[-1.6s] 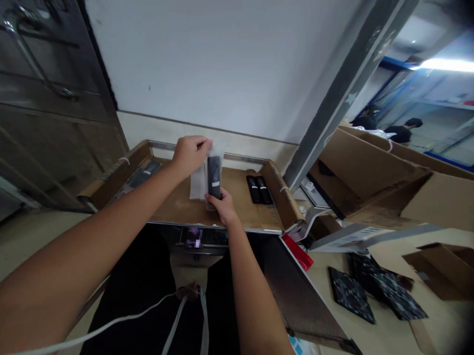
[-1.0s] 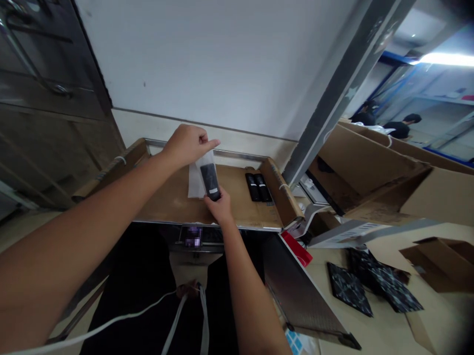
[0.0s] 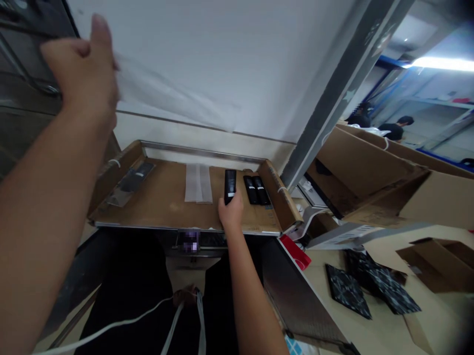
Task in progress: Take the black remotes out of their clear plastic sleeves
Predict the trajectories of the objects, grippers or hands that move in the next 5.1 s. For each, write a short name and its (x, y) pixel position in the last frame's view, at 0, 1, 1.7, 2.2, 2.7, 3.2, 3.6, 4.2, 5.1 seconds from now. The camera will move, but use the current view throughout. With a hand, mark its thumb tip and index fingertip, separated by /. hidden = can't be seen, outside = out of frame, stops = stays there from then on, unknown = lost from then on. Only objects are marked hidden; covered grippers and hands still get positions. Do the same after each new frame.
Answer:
black remote with white label: (230, 185) (242, 183) (240, 185) (240, 184) (241, 189) stops
clear plastic sleeve: (176, 97) (184, 202) (186, 202) (186, 202) (188, 203) (187, 204) (190, 199) (207, 181) (202, 182)
left hand: (120, 33)/(140, 82) (156, 173)/(156, 186) (156, 174)/(156, 187) (157, 173)/(158, 186) (158, 173)/(158, 187) (164, 175)/(158, 188) (163, 175)/(156, 189) (162, 174)/(161, 185) (162, 176)/(164, 186)
right hand: (223, 197)/(233, 187) (241, 192)/(240, 187) (240, 197)/(239, 189) (241, 196)/(237, 190) (224, 191)/(222, 191) (205, 205)/(209, 211) (214, 198)/(216, 205) (218, 188)/(219, 185) (223, 186)/(213, 190)

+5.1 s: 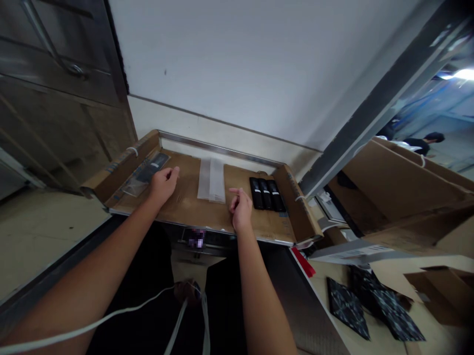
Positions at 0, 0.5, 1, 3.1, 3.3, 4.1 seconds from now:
black remote with white label: (152, 168) (169, 174) (169, 172) (180, 177) (181, 177) (229, 193)
clear plastic sleeve: (145, 175) (169, 181) (170, 179) (181, 185) (180, 184) (179, 131)
left hand: (179, 170)/(178, 180) (173, 171)/(159, 163) (159, 166)/(165, 158) (173, 153)/(178, 150) (177, 154)/(181, 150) (137, 114)/(139, 110)
right hand: (241, 188)/(229, 190) (240, 189)/(232, 192) (239, 189)/(232, 191) (198, 211)/(203, 209) (190, 216)/(199, 207) (221, 201)/(231, 194)

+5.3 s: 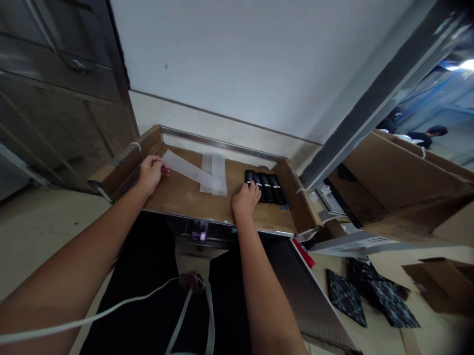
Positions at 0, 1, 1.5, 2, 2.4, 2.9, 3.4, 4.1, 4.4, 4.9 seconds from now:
clear plastic sleeve: (192, 172) (193, 173) (193, 173) (191, 191) (211, 207) (211, 217) (224, 225) (208, 208) (210, 202) (216, 205)
left hand: (163, 165)/(161, 161) (165, 164)/(162, 161) (167, 165)/(163, 163) (173, 191)/(173, 194) (208, 202)/(210, 204) (175, 182)/(178, 178) (201, 217)/(209, 207) (180, 191)/(184, 173) (183, 191)/(187, 174) (189, 200)/(189, 181)
right hand: (244, 193)/(242, 185) (231, 186)/(227, 182) (234, 182)/(231, 182) (238, 182)/(234, 185) (219, 190)/(217, 179) (218, 203)/(224, 220) (226, 209)/(232, 225) (244, 224)/(244, 233) (242, 213)/(241, 216) (259, 210)/(255, 210)

